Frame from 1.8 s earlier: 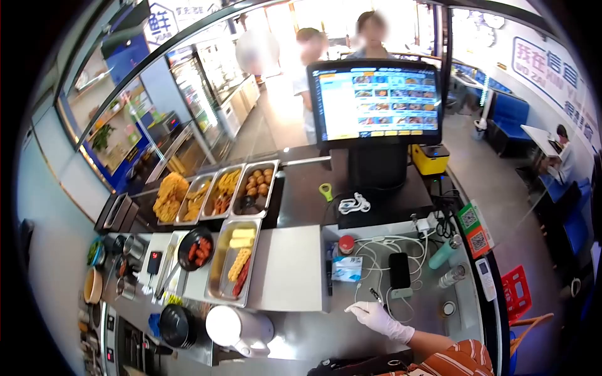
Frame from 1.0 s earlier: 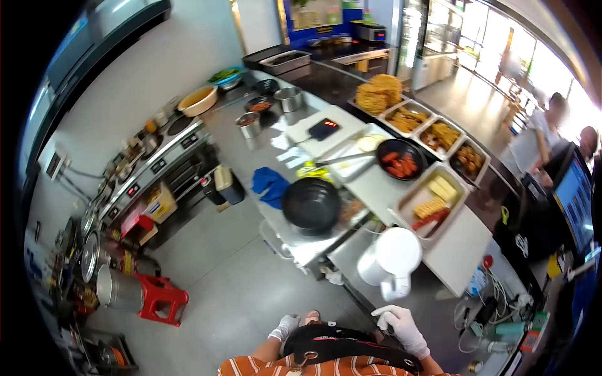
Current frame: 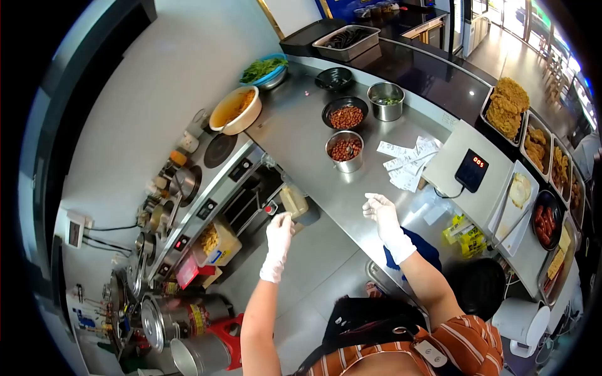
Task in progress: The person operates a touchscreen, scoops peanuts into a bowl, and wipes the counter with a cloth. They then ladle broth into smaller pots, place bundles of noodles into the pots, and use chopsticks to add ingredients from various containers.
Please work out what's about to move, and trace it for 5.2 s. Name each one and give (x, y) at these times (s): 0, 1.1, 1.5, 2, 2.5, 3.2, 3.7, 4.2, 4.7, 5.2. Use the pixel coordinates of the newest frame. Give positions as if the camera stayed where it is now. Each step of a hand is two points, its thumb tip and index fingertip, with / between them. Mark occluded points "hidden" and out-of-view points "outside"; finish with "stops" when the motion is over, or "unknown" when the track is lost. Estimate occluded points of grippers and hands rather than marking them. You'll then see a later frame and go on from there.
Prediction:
black ribbed bowl: (345, 114) (336, 104) (334, 115) (332, 113) (334, 113) (335, 112) (334, 108) (329, 105) (330, 94) (302, 84)
long thin metal spoon: (350, 150) (353, 119) (346, 104) (346, 125) (352, 117) (349, 131) (347, 134) (340, 111) (338, 124) (340, 142)
left hand: (290, 216)/(293, 215) (318, 116)/(320, 117) (318, 125)/(320, 127) (316, 124)/(320, 119) (318, 124)/(321, 118) (318, 125)/(321, 115) (318, 126)/(321, 108) (316, 119)/(320, 114) (320, 108)/(324, 107) (306, 111)/(307, 118)
right hand: (369, 201)/(365, 197) (353, 136)/(352, 128) (348, 122)/(345, 112) (348, 140)/(346, 129) (353, 137)/(350, 126) (349, 152)/(347, 140) (347, 157)/(344, 144) (344, 135)/(341, 123) (335, 145)/(332, 132) (336, 166)/(337, 146)

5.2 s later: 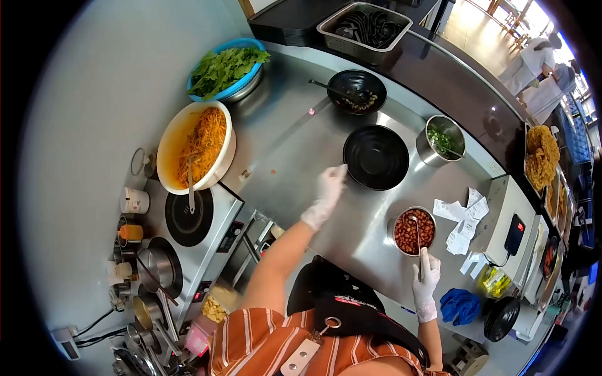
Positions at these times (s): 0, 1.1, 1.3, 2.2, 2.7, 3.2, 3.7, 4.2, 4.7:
long thin metal spoon: (418, 235) (408, 238) (406, 210) hidden hidden hidden hidden hidden hidden
steel canister of peanuts: (413, 231) (413, 225) (411, 201) (396, 128) stops
left hand: (343, 167)/(341, 175) (351, 169)/(350, 168) (329, 172)/(329, 170) unknown
right hand: (415, 268)/(422, 250) (426, 245)/(425, 236) (423, 221)/(420, 212) unknown

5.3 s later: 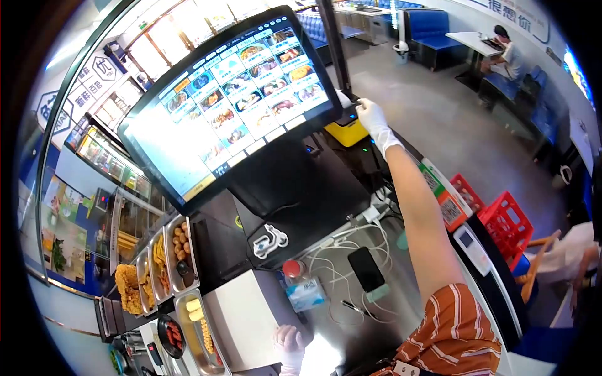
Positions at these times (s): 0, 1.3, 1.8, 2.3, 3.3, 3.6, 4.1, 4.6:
long white order receipt: (344, 100) (368, 154) outside outside outside outside outside outside
left hand: (299, 334)/(295, 330) (299, 335)/(292, 332) outside outside outside outside outside outside
right hand: (356, 105)/(357, 101) (360, 164)/(360, 149) outside outside outside outside (131, 359)/(132, 358) (129, 363)/(129, 360)

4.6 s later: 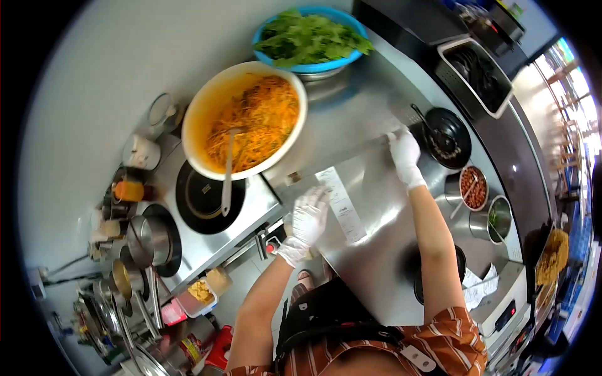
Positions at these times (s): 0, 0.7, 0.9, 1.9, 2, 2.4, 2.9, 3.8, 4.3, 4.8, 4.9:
black ribbed bowl: (420, 275) (420, 275) (420, 275) (420, 275) (420, 275) (420, 275) (420, 275) (463, 284) (452, 279) (408, 256) (408, 256)
blue cloth: (441, 357) (441, 357) (441, 357) (441, 357) (441, 357) (442, 362) (401, 342) (412, 266) (414, 256) (427, 279) (427, 279)
left hand: (326, 209)/(328, 196) (266, 329)/(268, 325) (262, 337)/(264, 334) (428, 325)/(419, 321) (427, 340)/(423, 337) (439, 351)/(439, 350) (396, 325)/(397, 321) (436, 252)/(437, 249) (412, 293)/(421, 274) (454, 179)/(447, 192) (459, 168)/(457, 190)
right hand: (392, 134)/(398, 133) (349, 341)/(350, 337) (398, 365)/(396, 365) outside outside outside (428, 343)/(427, 341) (469, 301)/(468, 298) (461, 298)/(457, 296) (452, 309)/(444, 305) (458, 342)/(452, 337)

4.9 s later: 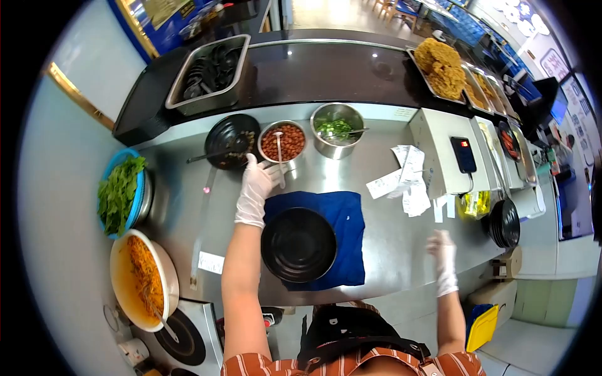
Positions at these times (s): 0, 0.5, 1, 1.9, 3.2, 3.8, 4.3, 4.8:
black ribbed bowl: (298, 244) (298, 244) (287, 219) (289, 228) stops
black ribbed bowl: (507, 223) (507, 222) (513, 225) (351, 268) hidden hidden hidden hidden
left hand: (248, 153)/(275, 160) (266, 229)/(249, 228) (273, 239)/(272, 241) (361, 360)/(358, 357) outside outside outside outside
right hand: (443, 232)/(434, 235) (515, 239)/(508, 250) (522, 241)/(520, 244) (378, 250)/(378, 252) outside outside outside outside

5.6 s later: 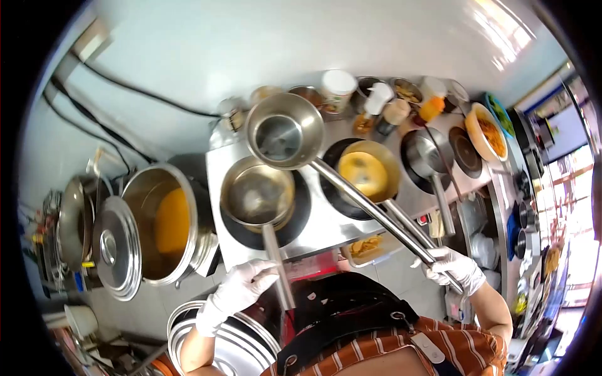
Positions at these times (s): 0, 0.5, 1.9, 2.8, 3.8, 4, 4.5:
long-handled steel ladle: (284, 132) (369, 135) (179, 242) (185, 218) (173, 237) (183, 233) (181, 207)
steel saucepan with yellow broth: (367, 172) (368, 176) (153, 353) (151, 346) (149, 332) stops
left hand: (276, 278)/(275, 267) (410, 209)/(410, 211) outside (198, 371)/(199, 368) (197, 362)/(198, 358) stops
right hand: (433, 269)/(417, 267) (483, 261)/(468, 259) (178, 227)/(173, 227) (186, 218)/(190, 219) (179, 232)/(178, 228) (178, 225)/(179, 220) (179, 212)/(180, 215)

